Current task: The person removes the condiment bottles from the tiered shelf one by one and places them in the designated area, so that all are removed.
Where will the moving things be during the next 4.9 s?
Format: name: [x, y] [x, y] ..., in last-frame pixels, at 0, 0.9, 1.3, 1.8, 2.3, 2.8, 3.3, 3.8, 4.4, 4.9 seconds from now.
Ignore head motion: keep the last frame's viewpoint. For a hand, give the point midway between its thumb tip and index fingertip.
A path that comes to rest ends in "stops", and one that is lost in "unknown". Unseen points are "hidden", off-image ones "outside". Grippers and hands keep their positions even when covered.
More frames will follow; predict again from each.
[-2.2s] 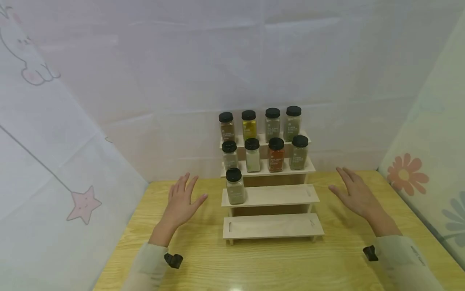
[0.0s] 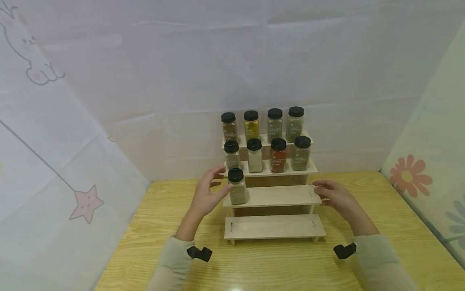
black-lidded jar of beige spice: [238, 187] [238, 186] [238, 186] [231, 188] [213, 188] [206, 189] [206, 190] [209, 192] [213, 195] [213, 196]
left hand: [222, 176] [234, 179] [234, 180] [226, 181] [208, 182] [202, 183] [201, 184] [204, 185] [207, 188] [209, 189]

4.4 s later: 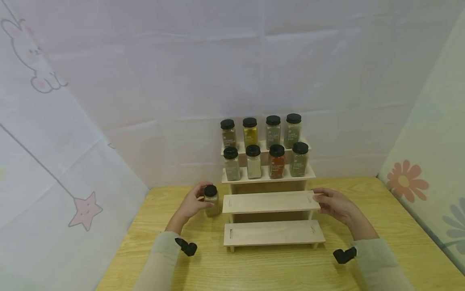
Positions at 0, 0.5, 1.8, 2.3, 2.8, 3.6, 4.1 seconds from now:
left hand: [206, 194] [208, 194] [208, 173] [215, 163] [219, 158] [225, 156] [228, 155]

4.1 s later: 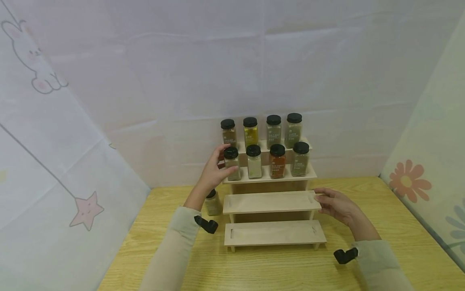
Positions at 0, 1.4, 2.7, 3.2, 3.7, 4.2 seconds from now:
black-lidded jar of gray-brown spice: [232, 164] [219, 165] [195, 175] [191, 181] [189, 187] [190, 192]
left hand: [228, 155] [213, 158] [188, 169] [183, 175] [183, 180] [184, 186]

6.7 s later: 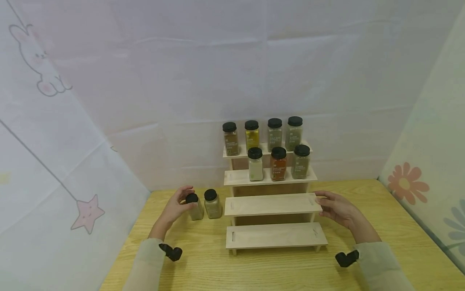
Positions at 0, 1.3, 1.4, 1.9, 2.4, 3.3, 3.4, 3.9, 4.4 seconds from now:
left hand: [189, 195] [205, 167] [207, 167] [220, 163] [230, 161] [242, 160] [243, 160] [246, 159] [247, 158]

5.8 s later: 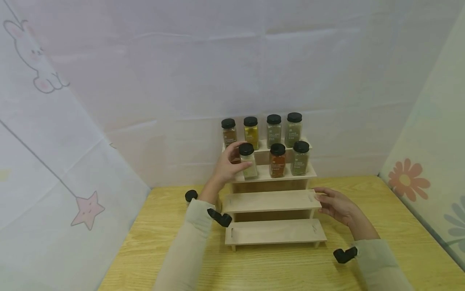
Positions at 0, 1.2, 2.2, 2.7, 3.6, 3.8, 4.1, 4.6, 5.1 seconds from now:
black-lidded jar of white powder: [248, 161] [207, 171] [185, 180] [175, 185] [169, 193] [169, 195] [171, 197] [174, 201] [176, 204]
left hand: [243, 153] [202, 163] [179, 174] [169, 179] [162, 187] [163, 189] [164, 191] [167, 195] [169, 198]

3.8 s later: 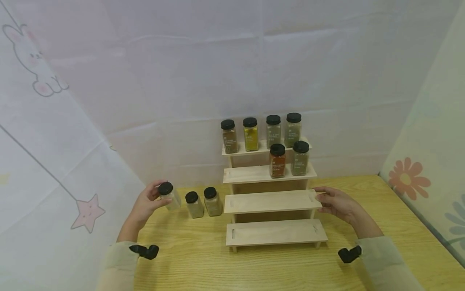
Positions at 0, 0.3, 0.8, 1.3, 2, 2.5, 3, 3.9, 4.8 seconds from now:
black-lidded jar of white powder: [169, 196] [171, 199] [174, 203] [176, 205] stops
left hand: [163, 191] [164, 193] [167, 197] [169, 199] [170, 201] [174, 188] [192, 175] [220, 167] [240, 162]

